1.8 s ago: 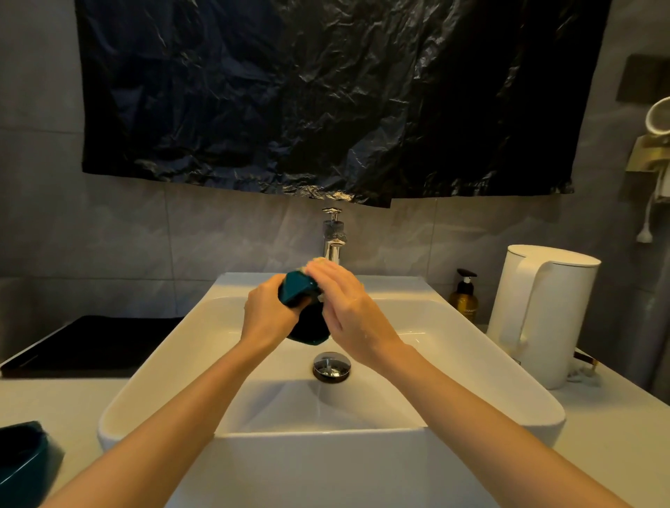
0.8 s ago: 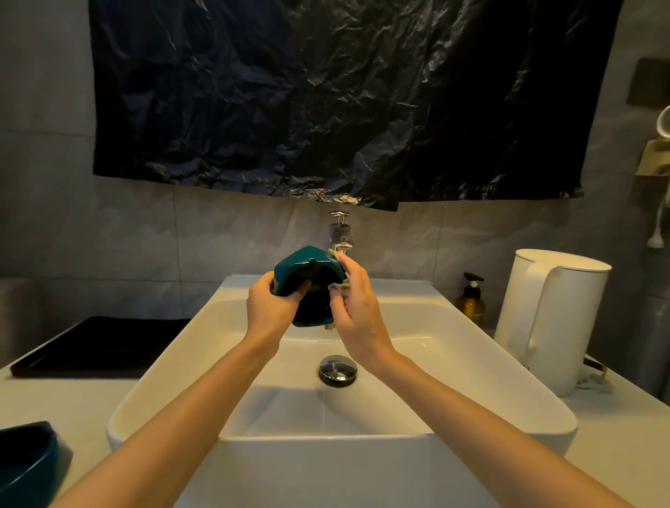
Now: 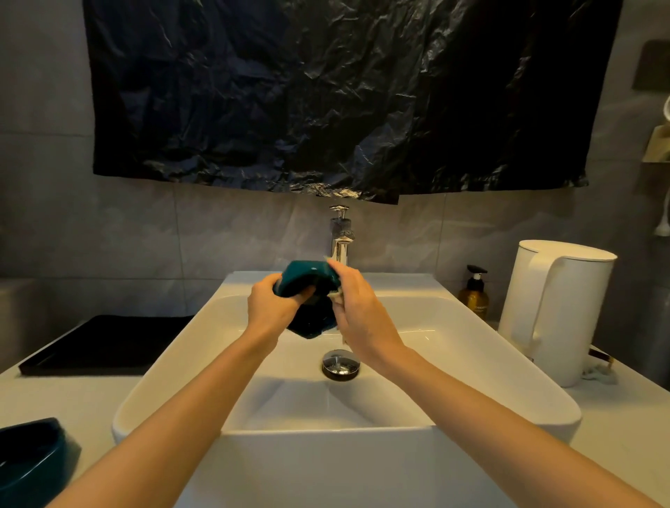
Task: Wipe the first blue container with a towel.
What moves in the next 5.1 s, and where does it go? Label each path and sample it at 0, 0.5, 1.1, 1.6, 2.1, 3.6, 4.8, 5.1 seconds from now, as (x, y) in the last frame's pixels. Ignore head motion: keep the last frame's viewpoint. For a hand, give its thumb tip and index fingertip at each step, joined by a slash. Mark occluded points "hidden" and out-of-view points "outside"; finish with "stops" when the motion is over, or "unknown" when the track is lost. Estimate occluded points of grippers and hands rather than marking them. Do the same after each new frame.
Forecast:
dark teal faceted ceramic container: (309, 297) (309, 293) (341, 285) (340, 280) (313, 295) (301, 310) (302, 297) (306, 302)
checkered beige towel: (336, 297) (338, 301) (366, 310) (362, 291) (353, 294) (326, 313) (343, 318) (344, 312)
left hand: (311, 286)/(300, 276) (311, 282)/(301, 270) (326, 285)/(285, 275) (321, 266)/(332, 271) (305, 273)/(311, 273) (294, 269)/(311, 281) (284, 259)/(305, 270) (292, 262)/(314, 276)
right hand: (332, 294)/(327, 258) (331, 295)/(332, 258) (364, 281)/(367, 257) (354, 293)/(360, 253) (342, 269)/(353, 249) (326, 300)/(305, 271) (342, 292)/(333, 259) (344, 286)/(332, 253)

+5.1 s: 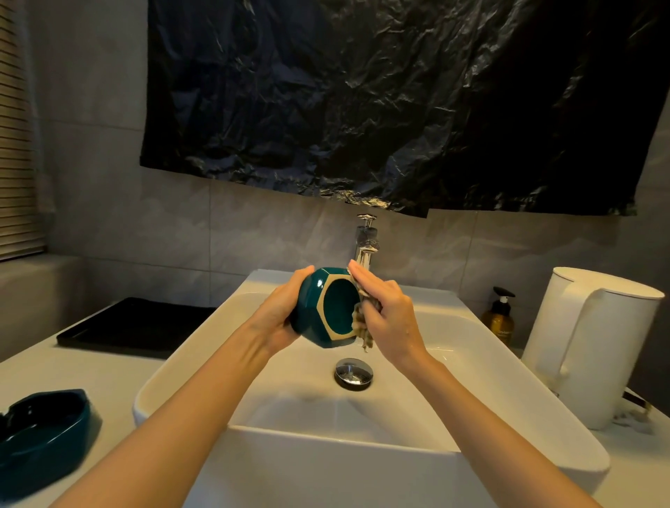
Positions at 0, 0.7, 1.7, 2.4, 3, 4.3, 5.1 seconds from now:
dark teal faceted ceramic container: (326, 307) (313, 286) (296, 286) (330, 315) (331, 320) (315, 302) (355, 304)
checkered beige towel: (362, 322) (351, 339) (330, 342) (360, 305) (358, 308) (315, 328) (496, 325)
left hand: (316, 266)/(336, 282) (289, 259)/(315, 265) (273, 264)/(295, 267) (320, 278)/(334, 290) (325, 281)/(335, 292) (309, 279)/(317, 294) (360, 269)/(356, 279)
right hand: (365, 295)/(356, 261) (353, 310)/(344, 275) (331, 325)/(325, 273) (363, 287)/(363, 261) (349, 298)/(353, 284) (319, 350)/(311, 328) (489, 328)/(480, 310)

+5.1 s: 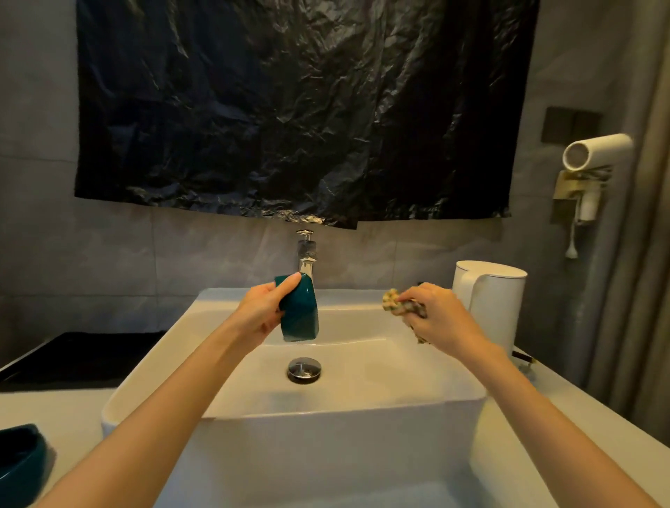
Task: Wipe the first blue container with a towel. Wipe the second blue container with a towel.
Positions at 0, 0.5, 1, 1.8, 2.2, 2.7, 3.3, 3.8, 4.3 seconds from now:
dark teal faceted ceramic container: (298, 307) (363, 337) (346, 344) outside outside outside outside outside outside
dark teal faceted ceramic container: (15, 466) (15, 466) (15, 466) (15, 466) (15, 466) (15, 466) (15, 466) outside outside
checkered beige towel: (404, 308) (533, 441) (527, 442) stops
left hand: (300, 277)/(298, 286) (382, 317)/(376, 313) (363, 343)/(363, 323) outside outside outside outside outside outside
right hand: (404, 312)/(397, 300) (511, 421)/(505, 413) (421, 348)/(412, 306) outside outside outside outside (18, 452)/(58, 426) (25, 453)/(34, 463)

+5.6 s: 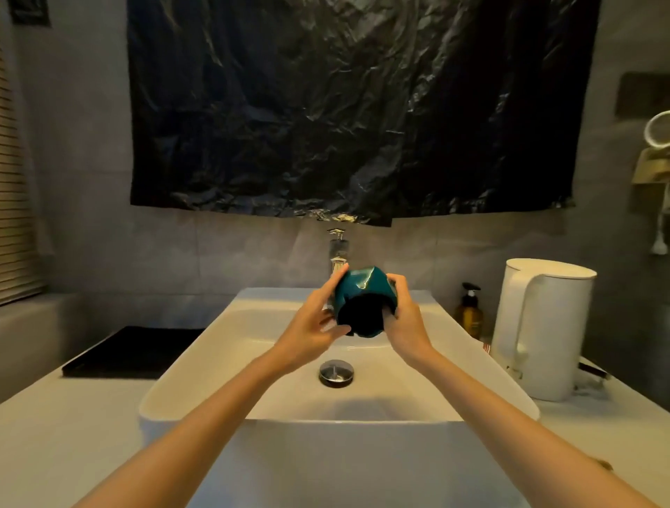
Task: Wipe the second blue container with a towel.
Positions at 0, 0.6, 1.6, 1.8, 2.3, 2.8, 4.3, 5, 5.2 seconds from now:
dark teal faceted ceramic container: (365, 302) (373, 307) (378, 324) (380, 329) (382, 337) (366, 309) (369, 330) (363, 322) (360, 320)
checkered beige towel: (603, 465) (603, 465) (603, 465) (603, 465) (575, 444) (378, 306) (367, 319) (358, 323) (354, 320)
left hand: (352, 326)/(348, 267) (358, 332)/(361, 278) (366, 312)/(361, 300) (370, 315)/(366, 301) (376, 323)/(374, 302) (361, 300)/(356, 277) (360, 306)/(361, 293) (355, 303)/(353, 285) (352, 302)/(350, 285)
right hand: (379, 305)/(378, 279) (385, 306)/(390, 280) (442, 297)/(446, 291) (541, 326)/(534, 322) (561, 416)/(561, 420) (373, 314)/(377, 298) (360, 313)/(350, 305) (357, 320)/(349, 310) (358, 324)/(346, 322)

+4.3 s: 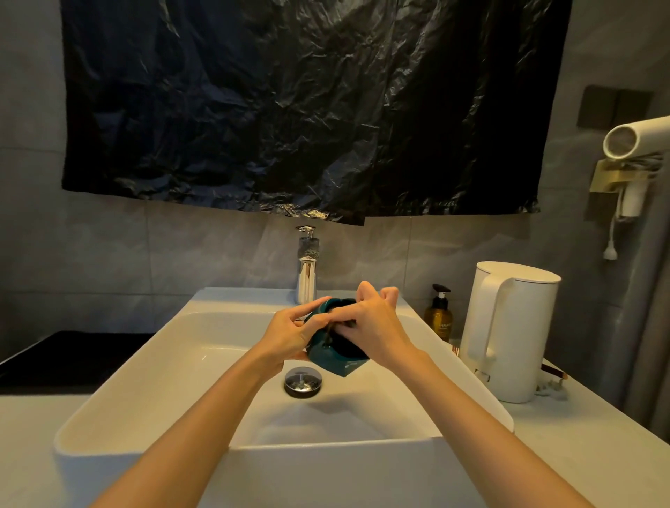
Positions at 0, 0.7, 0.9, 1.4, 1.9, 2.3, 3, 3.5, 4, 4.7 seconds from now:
dark teal faceted ceramic container: (338, 337) (333, 328) (329, 326) (331, 330) (333, 333) (337, 334) (333, 331) (333, 331) (331, 329) (321, 312)
checkered beige towel: (337, 328) (323, 335) (317, 332) (314, 335) (323, 337) (320, 329) (325, 311) (329, 318) (326, 317) (326, 334)
left hand: (330, 310)/(331, 297) (324, 307)/(322, 288) (321, 306)/(319, 288) (323, 310)/(322, 291) (326, 311)/(324, 292) (329, 314)/(328, 292) (329, 321)/(321, 289) (331, 325)/(316, 288) (332, 323)/(323, 292) (315, 305)/(306, 283)
right hand: (329, 318)/(319, 310) (326, 326)/(318, 315) (327, 331)/(314, 328) (328, 337)/(317, 336) (336, 326)/(332, 318) (341, 314)/(334, 308) (351, 318)/(345, 292) (359, 311)/(348, 289) (351, 319)/(341, 292) (343, 333)/(339, 309)

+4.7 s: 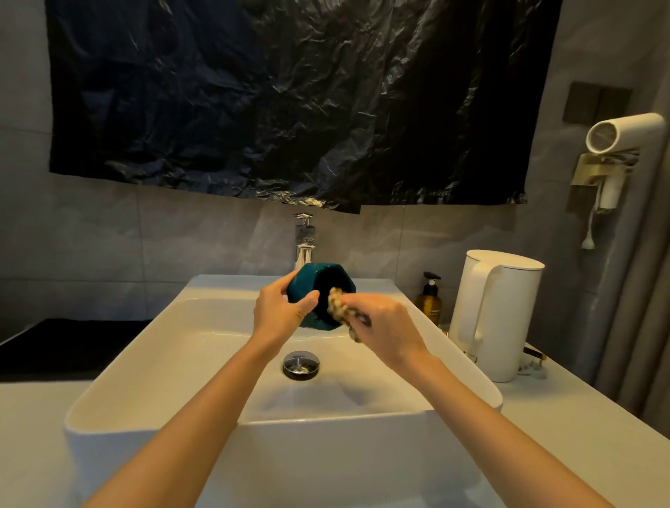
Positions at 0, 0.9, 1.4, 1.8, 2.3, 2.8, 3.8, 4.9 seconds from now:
checkered beige towel: (343, 310) (386, 341) (386, 329) (347, 351) (360, 358) (362, 363) (368, 361) (333, 369)
left hand: (315, 290)/(306, 269) (309, 283)/(301, 265) (310, 283)/(301, 266) (310, 281)/(305, 265) (319, 290)/(315, 275) (317, 291)/(313, 279) stops
right hand: (343, 317)/(339, 294) (370, 302)/(377, 294) (395, 290)/(403, 306) (337, 314)/(336, 308) (343, 333)/(331, 318) (340, 339)/(332, 323) (338, 334)/(335, 317) (315, 327)/(316, 313)

